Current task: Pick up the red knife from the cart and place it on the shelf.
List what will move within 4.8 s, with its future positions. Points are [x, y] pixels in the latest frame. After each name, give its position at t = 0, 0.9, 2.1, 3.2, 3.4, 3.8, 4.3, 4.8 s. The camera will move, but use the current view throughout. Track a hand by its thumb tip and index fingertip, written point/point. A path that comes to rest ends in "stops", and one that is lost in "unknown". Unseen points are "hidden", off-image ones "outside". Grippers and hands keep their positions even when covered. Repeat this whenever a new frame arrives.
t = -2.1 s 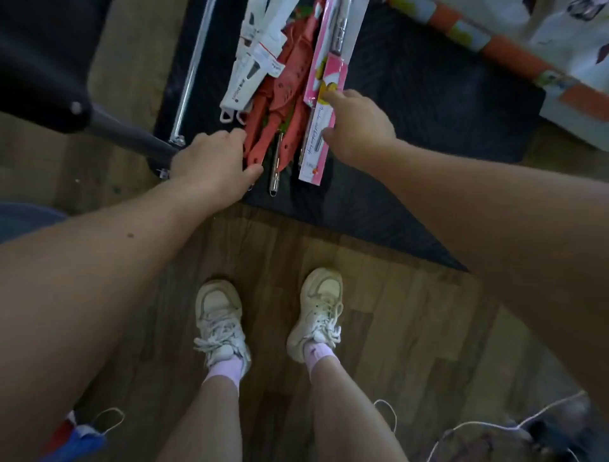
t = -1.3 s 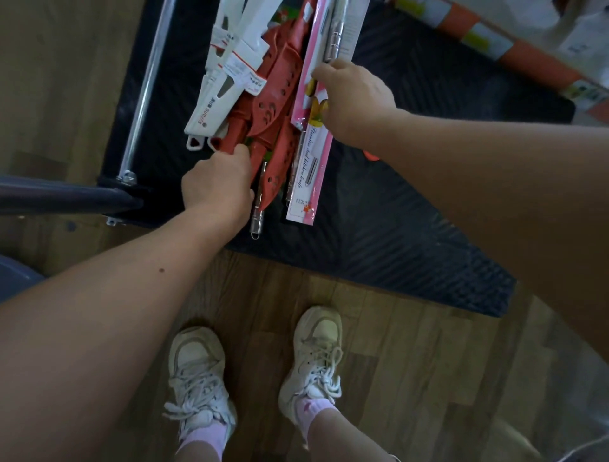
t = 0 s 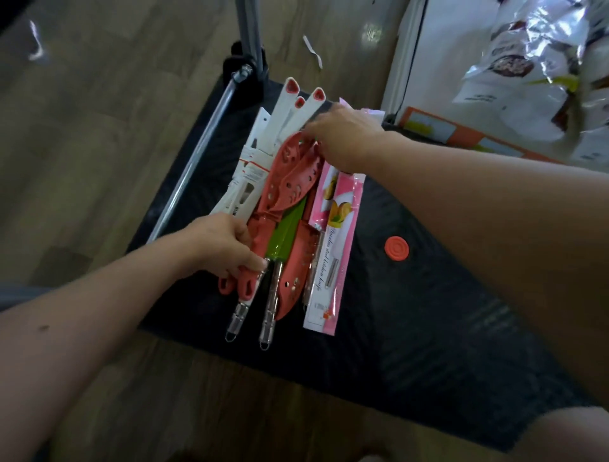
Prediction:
red sheathed knife: [269, 211] [244, 158] [472, 208] [533, 295] [545, 270] stops
red sheathed knife with handle sticker: [303, 176] [311, 130] [564, 284] [583, 321] [591, 291] stops
left hand: [268, 266]/[252, 258] [251, 216]/[249, 207] [483, 265]/[478, 265] [551, 331]/[520, 319] [538, 304]/[509, 292] [459, 256]/[439, 249] [318, 222]/[301, 212] [244, 203]/[235, 186]
right hand: [321, 135]/[298, 126] [327, 107]/[319, 101] [560, 277]/[558, 270] [585, 303]/[587, 307] [562, 275]/[554, 273] [469, 227]/[463, 229] [375, 201]/[372, 199] [357, 196]/[339, 177]

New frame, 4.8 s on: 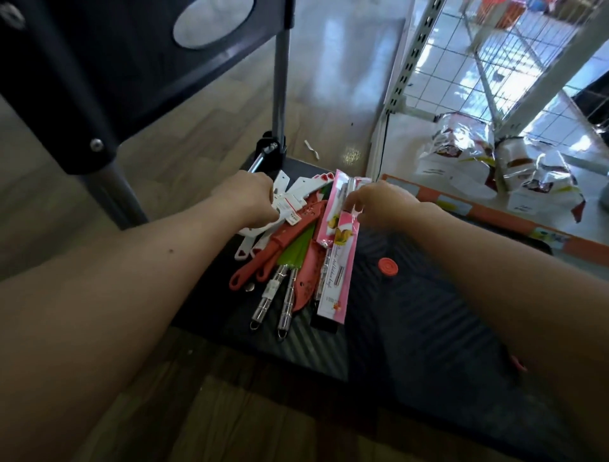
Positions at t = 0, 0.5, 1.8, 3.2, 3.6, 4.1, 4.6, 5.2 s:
red sheathed knife: [279, 242] [279, 242] [291, 237] [419, 250] [428, 255] [480, 274] [501, 283] [500, 263]
white sheathed knife: hidden hidden [306, 196] [458, 287] [467, 299] [459, 309] stops
left hand: [276, 210]/[269, 202] [273, 265]/[255, 254] [286, 250]/[283, 243] [434, 286]/[417, 272] [446, 286]/[429, 274] [500, 308]/[491, 301] [538, 321]/[519, 324] [479, 281]/[463, 282]
right hand: [353, 215]/[340, 205] [324, 190]/[306, 177] [337, 207]/[342, 200] [443, 294]/[464, 297] [451, 307]/[476, 310] [565, 282]/[561, 283] [558, 305]/[548, 301] [486, 280]/[501, 287]

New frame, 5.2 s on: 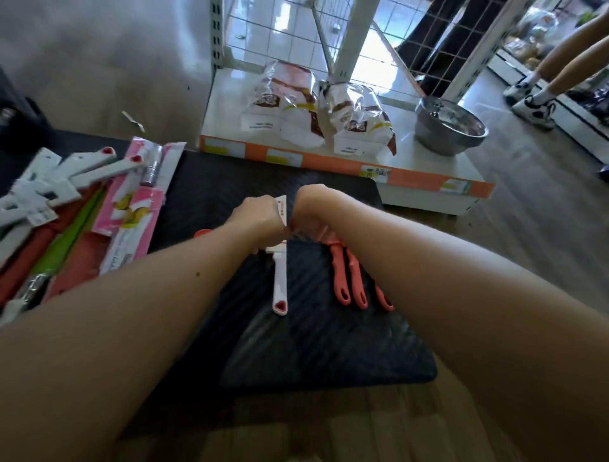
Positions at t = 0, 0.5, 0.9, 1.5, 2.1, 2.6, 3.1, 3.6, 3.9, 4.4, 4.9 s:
white sheathed knife: [52, 193] [52, 193] [52, 193] [52, 193] [73, 184] [82, 196] [196, 166] [274, 236] [288, 246] [289, 264] [136, 242]
white sheathed knife: hidden hidden [25, 167] [25, 167] [78, 158] [78, 145] [159, 179] [243, 222] [254, 263] [256, 262] [242, 284]
left hand: [292, 230]/[278, 234] [114, 203]/[100, 193] outside [65, 168]/[53, 154] [97, 163]/[90, 154] [97, 152]/[102, 154] [171, 187]/[185, 177] [227, 255]/[264, 259] [232, 289]/[258, 299] [223, 281]/[267, 297] [157, 263]/[217, 265]
right hand: [294, 226]/[302, 230] [186, 207]/[200, 203] [114, 177]/[114, 170] [116, 184]/[102, 156] [123, 175]/[111, 168] [153, 197]/[154, 194] [227, 202]/[249, 202] [284, 247]/[304, 254] [286, 263]/[305, 268] [283, 272]/[303, 274] [260, 251]/[275, 245]

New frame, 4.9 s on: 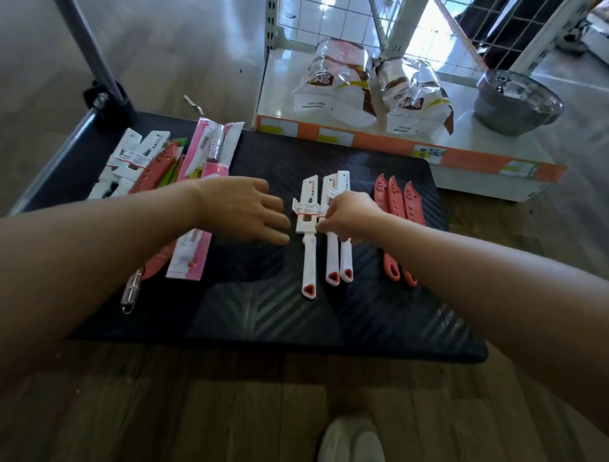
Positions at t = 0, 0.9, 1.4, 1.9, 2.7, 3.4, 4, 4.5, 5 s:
steel knife in green sleeve with handle label: [137, 226] [137, 226] [137, 226] [137, 226] [137, 226] [100, 208] [155, 196] [235, 208] [231, 220]
steel knife in green sleeve: [147, 229] [147, 229] [147, 229] [147, 229] [147, 229] [121, 207] [185, 184] [263, 199] [255, 218]
red sheathed knife: [152, 174] [152, 174] [152, 174] [152, 174] [152, 174] [118, 179] [67, 191] stops
left hand: [224, 229]/[276, 234] [136, 186]/[148, 166] [117, 209]/[116, 199] [112, 264]/[106, 256] [123, 283]/[110, 275] [104, 262]/[97, 268] [173, 246]/[161, 251] [245, 250]/[237, 255] [246, 241]/[232, 241]
right hand: [314, 225]/[326, 220] [212, 191]/[205, 178] [155, 201]/[173, 203] [145, 216]/[159, 215] [127, 269]/[144, 288] [102, 259]/[123, 268] [187, 222]/[198, 239] [260, 238]/[266, 243] [261, 257]/[267, 263]

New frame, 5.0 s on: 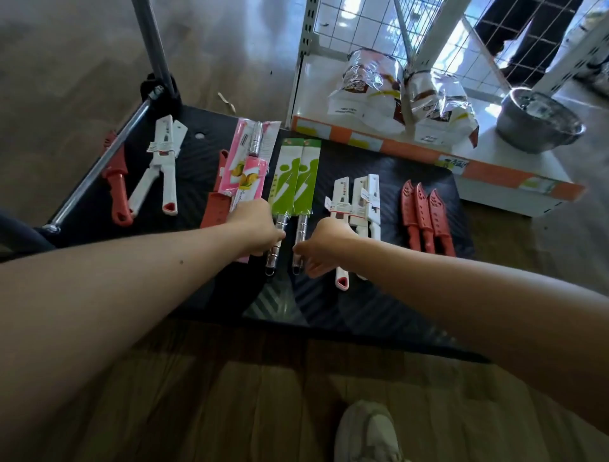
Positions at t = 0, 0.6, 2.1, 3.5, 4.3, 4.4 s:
steel knife in pink package: [248, 184] [248, 184] [248, 184] [273, 193] [257, 146] [260, 143]
wide red sheathed knife: [217, 202] [217, 202] [220, 213] [231, 202] [252, 140] [249, 135]
left hand: [287, 232]/[272, 231] [223, 207]/[216, 205] [220, 167]/[235, 147] [164, 150]/[189, 145] [183, 108]/[185, 96] [177, 108]/[179, 98]
right hand: [299, 248]/[307, 253] [252, 205]/[258, 213] [259, 162]/[236, 145] [290, 135]/[269, 132] [306, 124]/[300, 121] [307, 124]/[304, 120]

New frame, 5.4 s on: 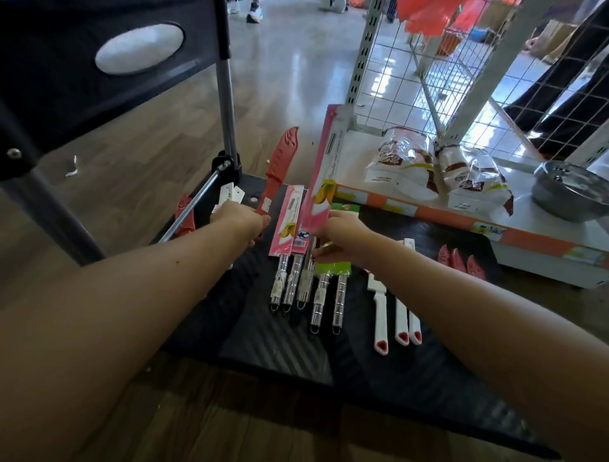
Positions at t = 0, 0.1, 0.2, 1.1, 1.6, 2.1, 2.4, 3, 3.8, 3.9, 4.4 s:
steel knife in pink package: [321, 205] [310, 214] [302, 225] [288, 233] stops
wide red sheathed knife: [275, 179] [272, 183] [273, 185] [262, 198] [336, 218] [441, 263] [450, 275] [433, 264] stops
left hand: [269, 215]/[262, 221] [270, 218]/[259, 221] [270, 219]/[259, 221] [255, 229]/[242, 230] [332, 248]/[322, 248] [439, 295]/[421, 294] [454, 301]/[446, 317] [398, 271]/[391, 276] [196, 242]/[191, 247] [189, 243]/[182, 247] [211, 246]/[191, 237]
right hand: [309, 229]/[305, 223] [304, 241]/[298, 235] [303, 247]/[296, 246] [299, 243]/[297, 249] [381, 264]/[378, 269] [480, 276]/[478, 281] [484, 298]/[483, 298] [437, 274]/[438, 274] [241, 228]/[255, 238] [228, 230]/[243, 244] [222, 245]/[236, 244]

